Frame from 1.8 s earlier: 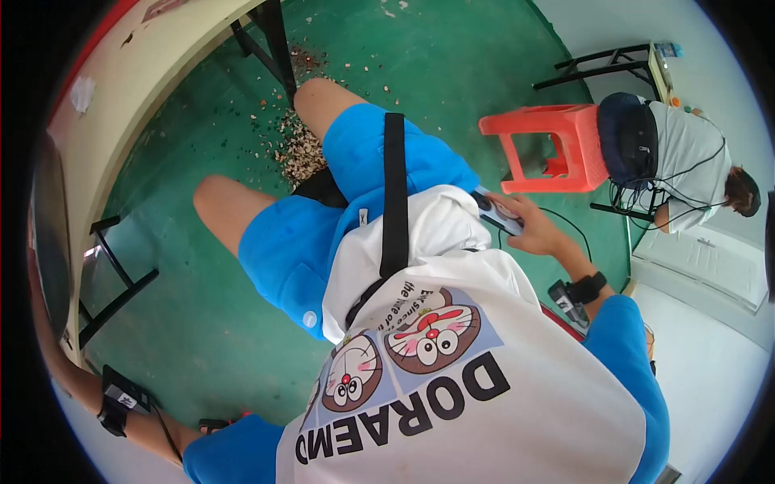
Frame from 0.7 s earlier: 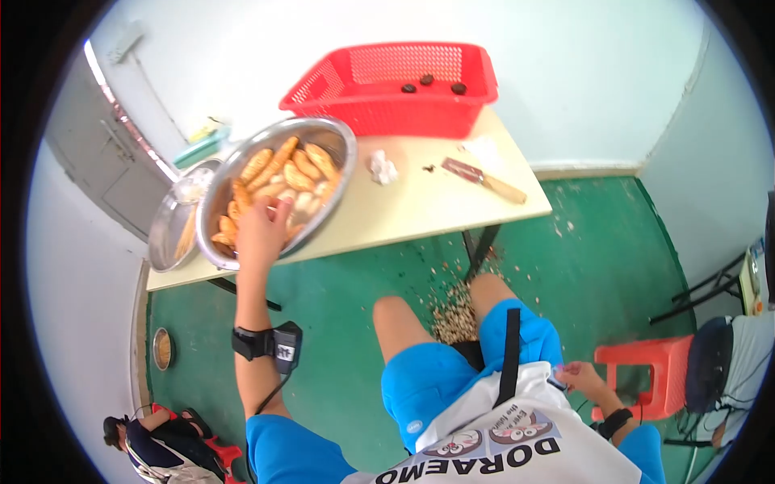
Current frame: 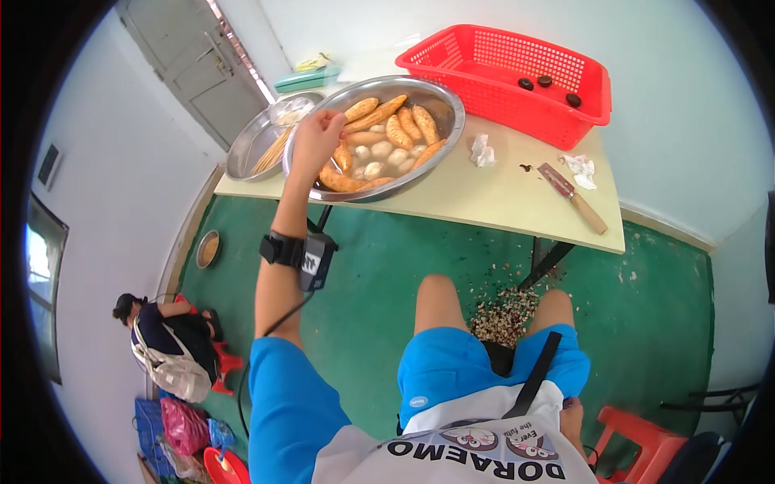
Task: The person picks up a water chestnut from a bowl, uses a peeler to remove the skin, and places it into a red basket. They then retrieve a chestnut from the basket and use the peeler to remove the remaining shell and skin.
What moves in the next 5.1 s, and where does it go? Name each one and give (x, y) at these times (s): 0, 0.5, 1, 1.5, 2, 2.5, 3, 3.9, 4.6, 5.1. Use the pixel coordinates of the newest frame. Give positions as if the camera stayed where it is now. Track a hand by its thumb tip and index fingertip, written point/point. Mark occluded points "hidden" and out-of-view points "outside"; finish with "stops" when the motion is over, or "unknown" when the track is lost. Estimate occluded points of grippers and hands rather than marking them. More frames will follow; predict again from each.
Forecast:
metal peeler with wooden handle: (572, 197) (572, 197) (572, 197) (564, 176) (641, 232) (592, 313) (584, 305) (565, 313) (572, 307) (582, 314)
peeled white water chestnut: hidden hidden (422, 113) (413, 111) (515, 162) (555, 287) (527, 284) (542, 291) (547, 305) (541, 300)
left hand: (344, 116)/(343, 124) (384, 158)/(373, 156) (424, 102)/(424, 113) (403, 105)/(411, 105) (519, 145)/(530, 154) (577, 290)/(562, 281) (533, 269)/(534, 273) (527, 270)/(544, 296) (538, 286)/(543, 297) (530, 280)/(549, 302)
right hand: (560, 407)/(569, 406) (602, 338)/(610, 346) (587, 228)/(604, 220) (573, 196)/(577, 177) (622, 250)/(631, 240) (582, 335)/(593, 324) (574, 324)/(577, 324) (558, 327)/(564, 318) (563, 318)/(571, 312) (575, 323)/(573, 322)

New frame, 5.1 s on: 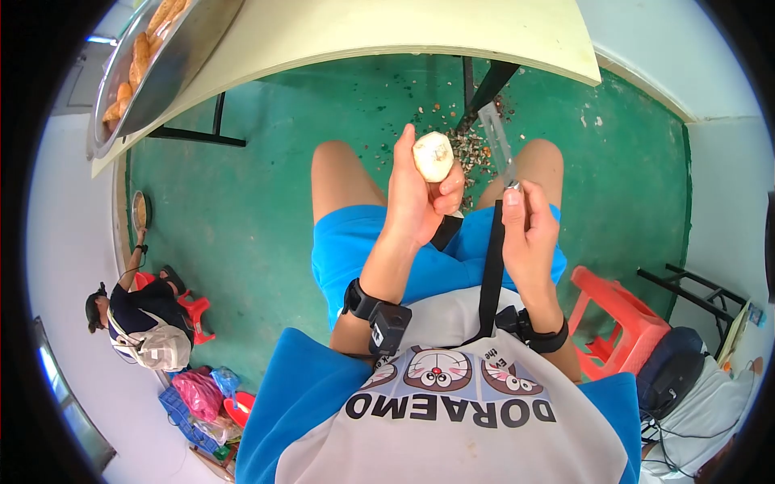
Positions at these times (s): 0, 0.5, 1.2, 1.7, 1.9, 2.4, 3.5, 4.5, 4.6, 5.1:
metal peeler with wooden handle: (511, 183) (492, 211) (502, 202) (495, 214) (486, 213) (536, 177) (539, 187) (533, 180) (537, 182) (589, 193)
peeled white water chestnut: (434, 156) (457, 159) (443, 160) (455, 161) (444, 161) (442, 167) (413, 105) hidden hidden hidden
left hand: (408, 125)/(450, 158) (427, 136)/(464, 169) (414, 129)/(451, 156) (423, 132)/(471, 169) (414, 135)/(457, 166) (413, 133)/(460, 173) (449, 121)/(406, 66) unknown
right hand: (507, 193)/(507, 187) (485, 222)/(500, 203) (501, 207)/(509, 195) (485, 225)/(501, 205) (476, 225)/(493, 205) (531, 185)/(531, 182) (536, 199)/(527, 195) (528, 192)/(536, 183) (532, 194)/(539, 185) (582, 197)/(585, 197)

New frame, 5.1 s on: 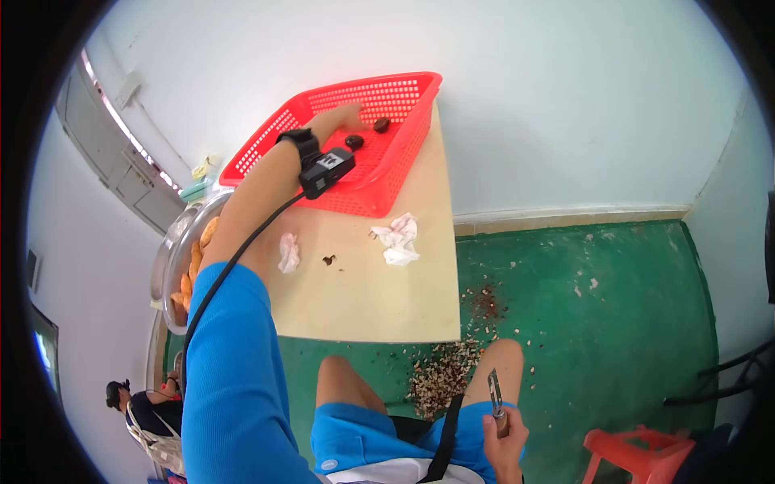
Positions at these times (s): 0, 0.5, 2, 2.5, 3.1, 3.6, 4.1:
metal peeler with wooden handle: (499, 410) (526, 408) (518, 429) (522, 423) (518, 437) (448, 421) (408, 431)
dark unpeeled water chestnut: (381, 125) (381, 125) hidden hidden (379, 125) (323, 318) (374, 403)
dark unpeeled water chestnut: (408, 133) (408, 133) (395, 148) (389, 176) hidden hidden hidden
left hand: (369, 132)/(359, 110) (400, 133)/(392, 120) (392, 146)/(389, 138) (376, 154)/(388, 140) (381, 123)/(379, 130) (268, 284)/(311, 331) (360, 387)/(377, 400)
right hand: (488, 416)/(497, 414) (515, 414)/(523, 413) (507, 434)/(518, 430) (508, 430)/(518, 428) (509, 445)/(517, 442) (432, 428)/(446, 421) (398, 435)/(412, 430)

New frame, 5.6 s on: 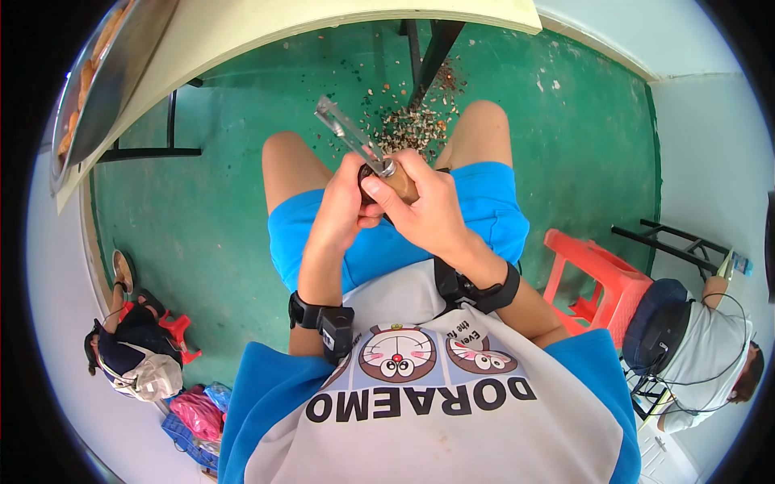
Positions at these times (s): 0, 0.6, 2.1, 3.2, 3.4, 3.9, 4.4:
metal peeler with wooden handle: (383, 167) (425, 152) (419, 144) (434, 139) (427, 143) (429, 131) (439, 136)
dark unpeeled water chestnut: (369, 183) (376, 178) (400, 174) (414, 165) (405, 169) stops
left hand: (360, 145)/(380, 173) (369, 142)/(397, 166) (395, 138)/(418, 173) (410, 134)/(413, 185) (397, 135)/(398, 188) (400, 129)/(406, 152) (395, 128)/(403, 174)
right hand: (368, 185)/(388, 171) (391, 173)/(395, 164) (400, 165)/(401, 152) (419, 157)/(419, 158) (412, 163)/(411, 155) (408, 150)/(407, 160) (420, 157)/(416, 160)

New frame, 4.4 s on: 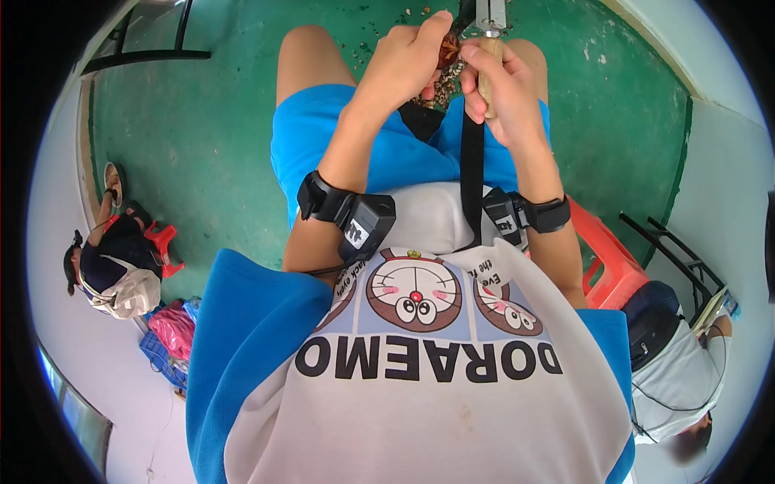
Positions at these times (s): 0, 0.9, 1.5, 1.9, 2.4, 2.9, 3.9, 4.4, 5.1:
metal peeler with wooden handle: (492, 34) (478, 38) (464, 34) (472, 28) (472, 31) (474, 26) (474, 25) (474, 25) (491, 36)
dark unpeeled water chestnut: (448, 51) (440, 58) (428, 62) (432, 40) (440, 61) (419, 39) (423, 41) (427, 26) (434, 32)
left hand: (446, 11)/(441, 65) (430, 6)/(462, 55) outside/(458, 55) outside/(449, 41) (435, 23)/(438, 56) outside/(440, 45) (414, 1)/(438, 43) outside/(438, 24) (410, 2)/(460, 28)
right hand: (466, 49)/(459, 54) (441, 56)/(446, 41) (438, 49)/(433, 47) (443, 40)/(441, 36) (439, 41)/(441, 48) (442, 39)/(436, 32) (436, 37)/(436, 38) (433, 36)/(443, 31) (445, 32)/(447, 39)

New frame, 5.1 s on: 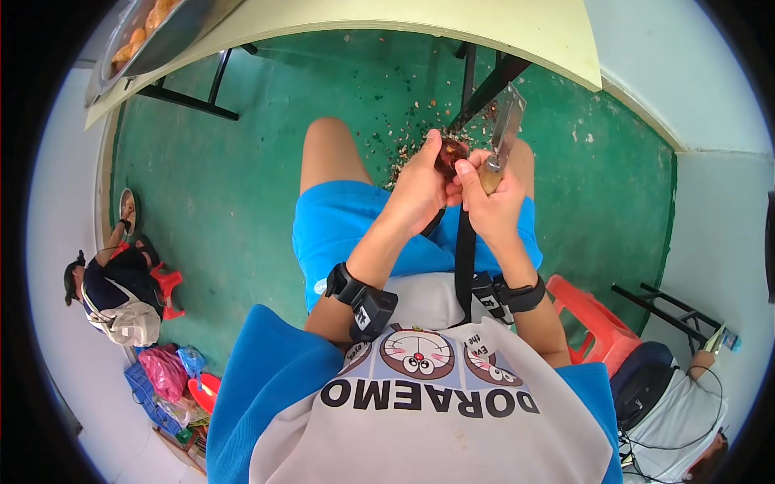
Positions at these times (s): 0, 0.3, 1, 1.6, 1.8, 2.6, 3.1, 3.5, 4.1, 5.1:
metal peeler with wooden handle: (495, 163) (512, 150) (475, 158) (487, 158) (497, 159) (472, 154) (474, 159) (483, 156) (476, 149) (490, 146)
dark unpeeled water chestnut: (452, 157) (432, 145) (447, 164) (455, 163) (456, 164) (447, 164) (451, 177) (451, 175) (441, 160) (454, 159)
left hand: (435, 130)/(471, 153) (413, 119)/(451, 141) (435, 124)/(458, 162) (439, 136)/(457, 160) (439, 132)/(457, 158) (442, 128)/(457, 163) (442, 129)/(466, 179) (441, 138)/(456, 174) (433, 132)/(450, 162) (441, 131)/(459, 170)
right hand: (461, 161)/(461, 165) (476, 154)/(478, 156) (452, 173)/(453, 151) (459, 162)/(466, 159) (467, 163)/(469, 159) (451, 170)/(463, 152) (454, 171)/(463, 172) (460, 162)/(462, 167) (451, 161)/(459, 154) (465, 157)/(469, 146)

